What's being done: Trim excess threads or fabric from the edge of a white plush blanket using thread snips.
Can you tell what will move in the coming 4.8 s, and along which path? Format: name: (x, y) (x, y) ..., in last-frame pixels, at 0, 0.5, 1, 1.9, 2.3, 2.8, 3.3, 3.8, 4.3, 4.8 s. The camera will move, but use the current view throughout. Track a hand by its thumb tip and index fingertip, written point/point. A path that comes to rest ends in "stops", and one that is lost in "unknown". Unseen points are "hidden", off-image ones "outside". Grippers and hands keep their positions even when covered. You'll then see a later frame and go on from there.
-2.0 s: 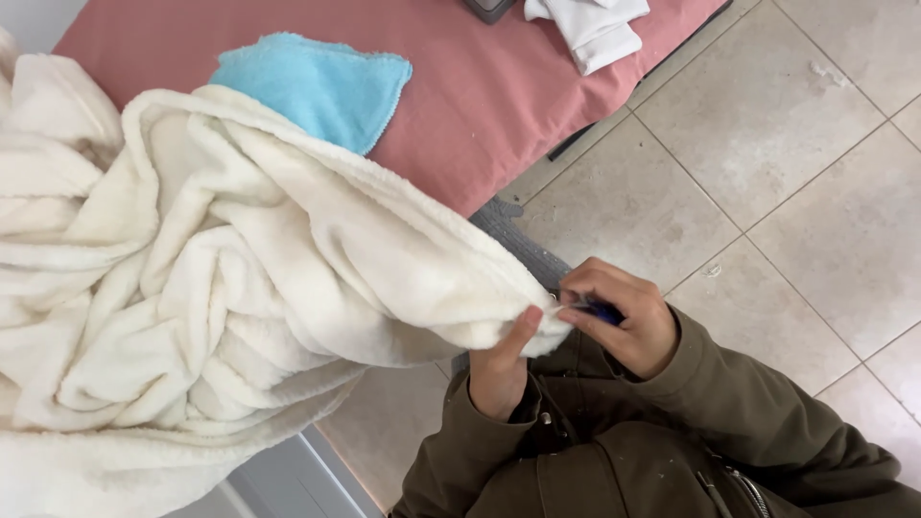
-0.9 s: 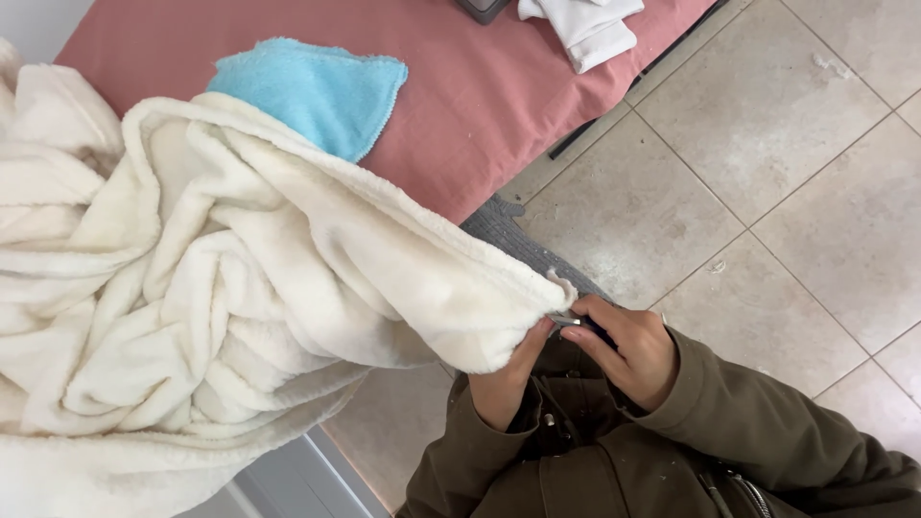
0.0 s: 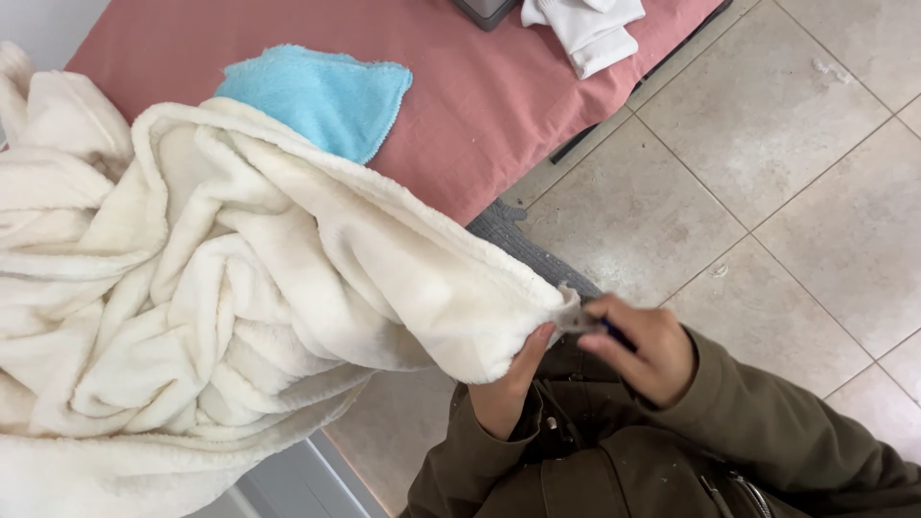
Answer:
blue thread snips: (600, 327) (584, 298) (590, 303) (597, 319) (595, 314) (595, 312) (579, 294) (591, 294) (596, 285) (600, 319)
left hand: (549, 332)/(545, 311) (535, 318)/(539, 301) (531, 313)/(525, 282) (546, 310)/(546, 289) (548, 316)/(548, 287) (550, 318)/(547, 289) (543, 317)/(544, 295) (533, 325)/(532, 294) (538, 317)/(538, 298) (539, 318)/(535, 298)
right hand: (584, 344)/(586, 323) (554, 311)/(558, 291) (560, 312)/(562, 298) (579, 331)/(583, 311) (575, 324)/(578, 308) (580, 319)/(580, 321) (556, 307)/(558, 287) (562, 300)/(563, 293) (569, 291)/(570, 281) (582, 337)/(580, 307)

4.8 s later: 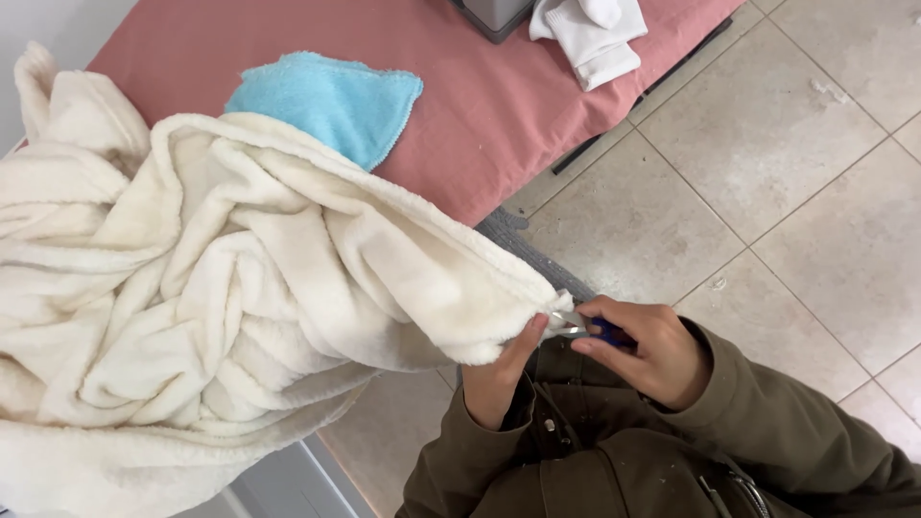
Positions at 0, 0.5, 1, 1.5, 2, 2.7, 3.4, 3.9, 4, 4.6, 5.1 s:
white plush blanket: (250, 292) (250, 298) (250, 300) (246, 303) (245, 315) (251, 305) (245, 308) (248, 303) (249, 301) (249, 310) (247, 318)
blue thread snips: (596, 329) (592, 326) (594, 323) (565, 296) (576, 309) (605, 299) (579, 326) (597, 321) (604, 321) (587, 286) (592, 302)
left hand: (537, 328)/(532, 308) (542, 327)/(544, 300) (540, 329)/(537, 304) (529, 328)/(530, 311) (504, 340)/(516, 296) (536, 333)/(534, 315) (536, 327)/(539, 300) (539, 337)/(538, 318) (535, 340)/(534, 320) (516, 343)/(521, 324) (536, 331)/(536, 312)
right hand: (578, 347)/(576, 317) (576, 340)/(574, 315) (577, 340)/(577, 320) (540, 312)/(545, 297) (550, 321)/(553, 301) (578, 316)/(585, 281) (563, 337)/(565, 316) (583, 333)/(584, 311) (573, 345)/(587, 297) (567, 298)/(570, 300) (563, 315)/(566, 296)

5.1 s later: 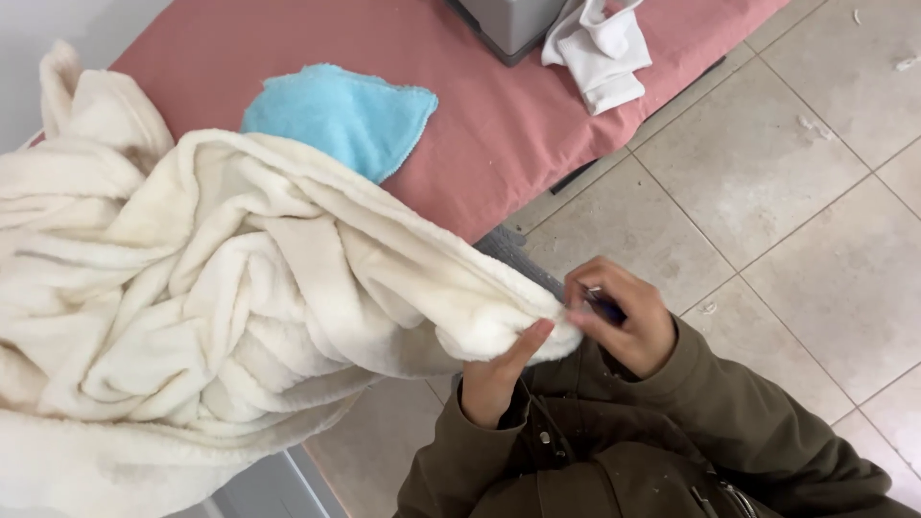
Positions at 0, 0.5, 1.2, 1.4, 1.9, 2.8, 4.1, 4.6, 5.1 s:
white plush blanket: (260, 301) (264, 284) (267, 282) (269, 278) (272, 280) (245, 306) (241, 270) (278, 256) (292, 267)
blue thread snips: (600, 302) (612, 316) (612, 342) (610, 338) (612, 335) (624, 308) (615, 323) (629, 317) (638, 329)
left hand: (543, 329)/(544, 312) (562, 352)/(567, 332) (553, 340)/(563, 320) (564, 334)/(571, 315) (564, 330)/(568, 308) (563, 396)/(543, 332) (476, 241)/(487, 216) (508, 328)/(544, 301) (583, 337)/(575, 312)
right hand: (571, 315)/(575, 296) (583, 325)/(583, 315) (594, 355)/(596, 335) (592, 348)/(596, 331) (598, 343)/(593, 338) (596, 315)/(602, 302) (583, 327)/(585, 320) (600, 322)/(602, 314) (608, 328)/(613, 313)

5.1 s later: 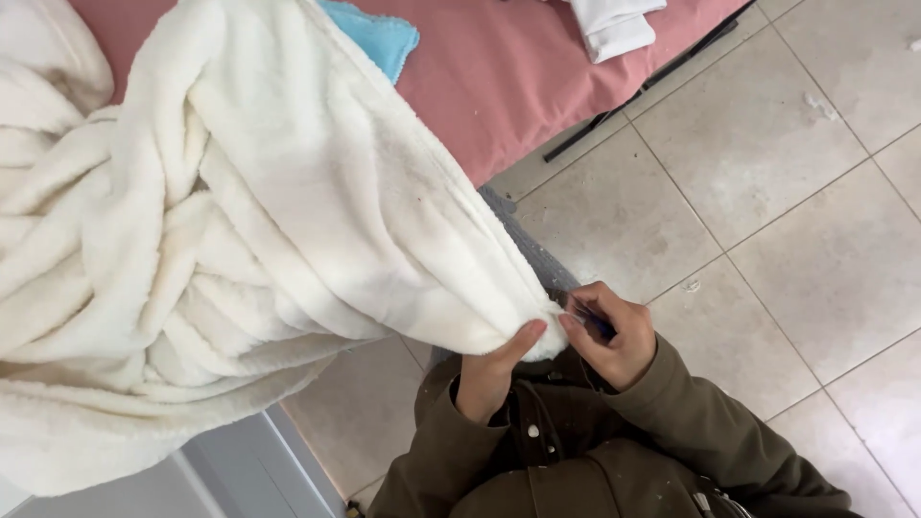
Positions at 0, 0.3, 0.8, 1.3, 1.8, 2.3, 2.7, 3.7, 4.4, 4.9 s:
white plush blanket: (216, 230) (221, 235) (229, 239) (232, 239) (234, 239) (237, 237) (227, 227) (227, 222) (228, 205) (231, 210)
blue thread snips: (594, 321) (599, 348) (584, 341) (583, 332) (589, 336) (602, 311) (602, 311) (593, 287) (584, 316) (584, 310)
left hand: (537, 324)/(531, 298) (540, 325)/(542, 313) (545, 330)/(545, 313) (547, 338)/(549, 322) (544, 330)/(545, 315) (532, 322)/(530, 300) (535, 307)/(536, 284) (533, 300)/(529, 291) (540, 295)/(539, 286) (545, 303)/(549, 290)
right hand: (563, 317)/(570, 302) (581, 354)/(585, 326) (567, 349)/(571, 323) (569, 338)/(569, 337) (575, 346)/(578, 333) (570, 311)/(577, 304) (575, 306)/(576, 302) (559, 293)/(567, 289) (568, 325)/(574, 318) (566, 316)/(574, 316)

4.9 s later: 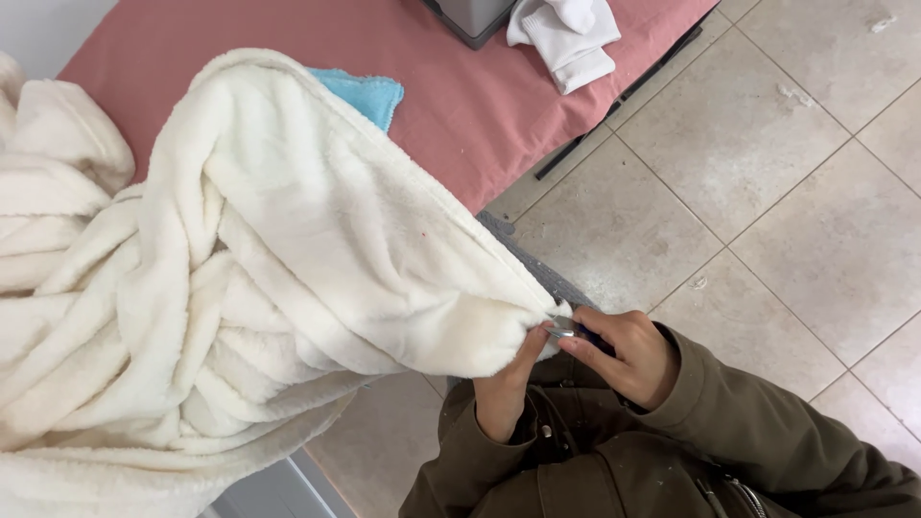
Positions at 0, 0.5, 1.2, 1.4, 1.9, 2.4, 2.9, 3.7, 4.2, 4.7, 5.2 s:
blue thread snips: (581, 332) (585, 337) (580, 327) (588, 332) (572, 296) (592, 304) (572, 348) (574, 320) (574, 321) (571, 318) (570, 314)
left hand: (542, 331)/(545, 317) (542, 330)/(540, 321) (543, 331)/(543, 321) (538, 328)/(539, 320) (530, 318)/(531, 299) (533, 316)/(536, 300) (527, 314)/(528, 307) (544, 333)/(547, 317) (540, 326)/(541, 313) stops
right hand: (564, 341)/(573, 339) (571, 344)/(581, 347) (569, 333)/(581, 350) (573, 342)/(581, 337) (550, 307)/(554, 295) (563, 312)/(565, 308) (570, 360)/(569, 342) (569, 330)/(578, 344) (567, 335)/(573, 335) (561, 322)/(548, 312) (570, 324)/(563, 321)

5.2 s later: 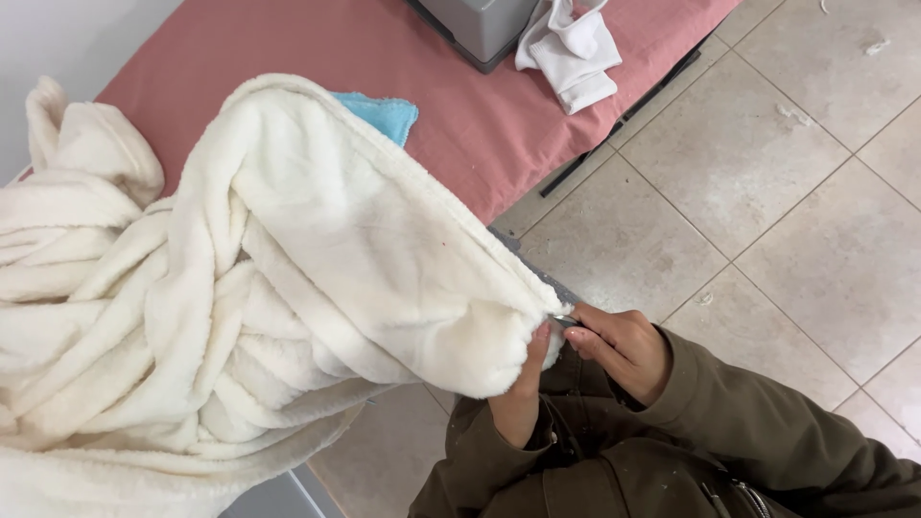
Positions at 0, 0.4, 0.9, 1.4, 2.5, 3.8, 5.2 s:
white plush blanket: (252, 301) (251, 310) (244, 333) (242, 321) (244, 308) (249, 327) (248, 306)
blue thread snips: (574, 322) (569, 317) (588, 309) (584, 305) (578, 330) (600, 311) (590, 340)
left hand: (544, 333)/(543, 315) (530, 327)/(531, 310) (515, 328)/(523, 297) (531, 321)/(521, 298) (533, 322)/(538, 309) (535, 328)/(531, 292) (549, 339)/(548, 319)
right hand: (574, 332)/(567, 330) (557, 320)/(554, 295) (558, 311)/(558, 298) (562, 312)/(563, 299) (559, 338)/(565, 327) (570, 317)/(571, 311) (582, 349)/(579, 341)

